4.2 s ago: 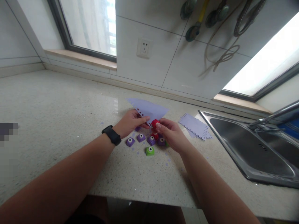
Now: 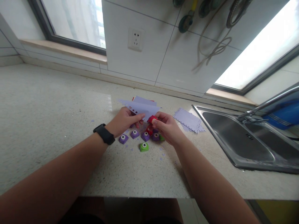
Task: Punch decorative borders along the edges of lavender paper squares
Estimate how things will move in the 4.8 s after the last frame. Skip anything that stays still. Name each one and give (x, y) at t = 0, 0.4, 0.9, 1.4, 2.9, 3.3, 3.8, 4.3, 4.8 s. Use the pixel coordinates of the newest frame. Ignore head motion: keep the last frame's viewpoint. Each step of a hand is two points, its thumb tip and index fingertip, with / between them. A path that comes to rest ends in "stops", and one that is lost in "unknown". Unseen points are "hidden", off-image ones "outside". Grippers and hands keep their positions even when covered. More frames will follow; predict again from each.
lavender paper square: (141, 108) (141, 108) (137, 105) (137, 104) (151, 104) (150, 99) stops
red craft punch: (152, 120) (154, 119) (151, 119) (147, 121) (144, 127) stops
left hand: (146, 115)/(143, 120) (143, 112)/(143, 112) (141, 109)/(141, 110) (137, 106)/(136, 107) (140, 115)/(142, 117) (145, 115)/(145, 115) (138, 106)/(140, 112) stops
right hand: (151, 120)/(153, 121) (153, 118)/(153, 120) (150, 119)/(149, 117) (145, 122)/(144, 123) (161, 107)/(160, 109) (159, 109)/(160, 112) (158, 109)/(159, 111) stops

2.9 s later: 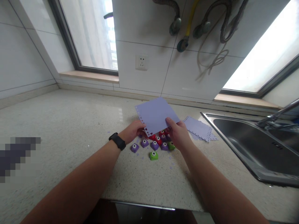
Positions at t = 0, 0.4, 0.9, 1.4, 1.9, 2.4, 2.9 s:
left hand: (148, 126)/(150, 128) (152, 125)/(152, 126) (146, 118)/(148, 123) (144, 117)/(147, 121) (145, 118)/(146, 122) stops

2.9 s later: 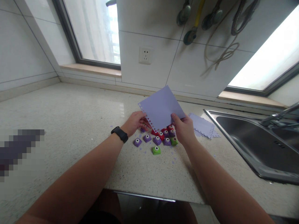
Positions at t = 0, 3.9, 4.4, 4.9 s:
left hand: (148, 114)/(148, 118) (149, 116)/(148, 120) (151, 119)/(150, 125) (155, 123)/(153, 128)

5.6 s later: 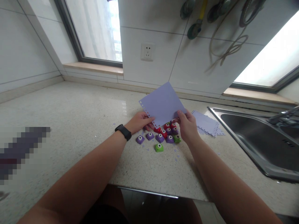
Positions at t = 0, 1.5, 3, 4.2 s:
lavender paper square: (162, 104) (147, 95) (151, 97) (153, 98)
purple craft punch: (160, 138) (160, 138) (160, 138) (166, 118)
left hand: (156, 119)/(153, 123) (148, 108)/(146, 113) (151, 112)/(149, 112) (157, 117)/(155, 115)
right hand: (177, 111)/(175, 111) (160, 132)/(160, 133) (158, 142)/(158, 136) (167, 117)/(167, 115)

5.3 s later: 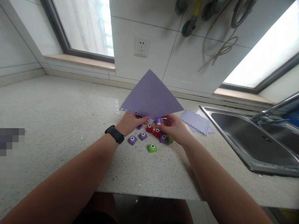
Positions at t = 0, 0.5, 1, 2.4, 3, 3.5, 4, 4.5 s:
lavender paper square: (150, 98) (151, 124) (149, 117) (149, 107) (148, 116) (151, 107) (148, 104) (149, 103)
purple craft punch: (159, 121) hidden hidden (166, 120) (168, 116) (167, 117) (167, 118) (166, 119)
left hand: (151, 117)/(148, 118) (148, 118)/(150, 116) (149, 114)/(147, 117) (142, 120)/(145, 116) (143, 114)/(145, 112) (146, 114)/(145, 114) (142, 111)/(143, 109) (143, 111)/(143, 109)
right hand: (156, 126)/(157, 117) (156, 127)/(158, 119) (158, 124)/(157, 121) (163, 126)/(163, 119) (164, 126)/(163, 115) (168, 115)/(167, 119) (168, 117)/(165, 119) (167, 118)/(165, 119)

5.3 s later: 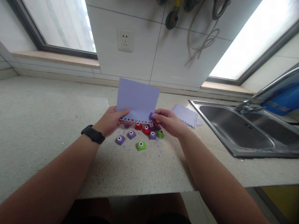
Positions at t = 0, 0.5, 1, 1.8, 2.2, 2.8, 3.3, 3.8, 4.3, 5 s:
lavender paper square: (137, 101) (137, 101) (137, 101) (138, 104) (136, 102) (131, 104) (126, 109) (131, 102) (132, 101) (124, 94)
purple craft punch: (152, 116) (152, 117) (152, 117) (154, 120) (157, 121) (157, 122) (158, 126) (158, 117) (160, 112) (148, 116)
left hand: (131, 111)/(132, 108) (131, 111)/(132, 108) (131, 111)/(132, 108) (132, 112)/(134, 108) (133, 113)/(133, 106) (133, 115)/(132, 103) (131, 116)/(130, 110) (131, 113)/(130, 103) (129, 110)/(129, 106) (122, 104)/(121, 102)
right hand: (152, 116)/(152, 117) (152, 116)/(152, 117) (152, 116)/(152, 117) (152, 120)/(157, 120) (152, 126)/(158, 120) (154, 129)/(159, 123) (155, 130)/(160, 127) (156, 123)/(155, 116) (158, 112)/(156, 109) (147, 117)/(146, 115)

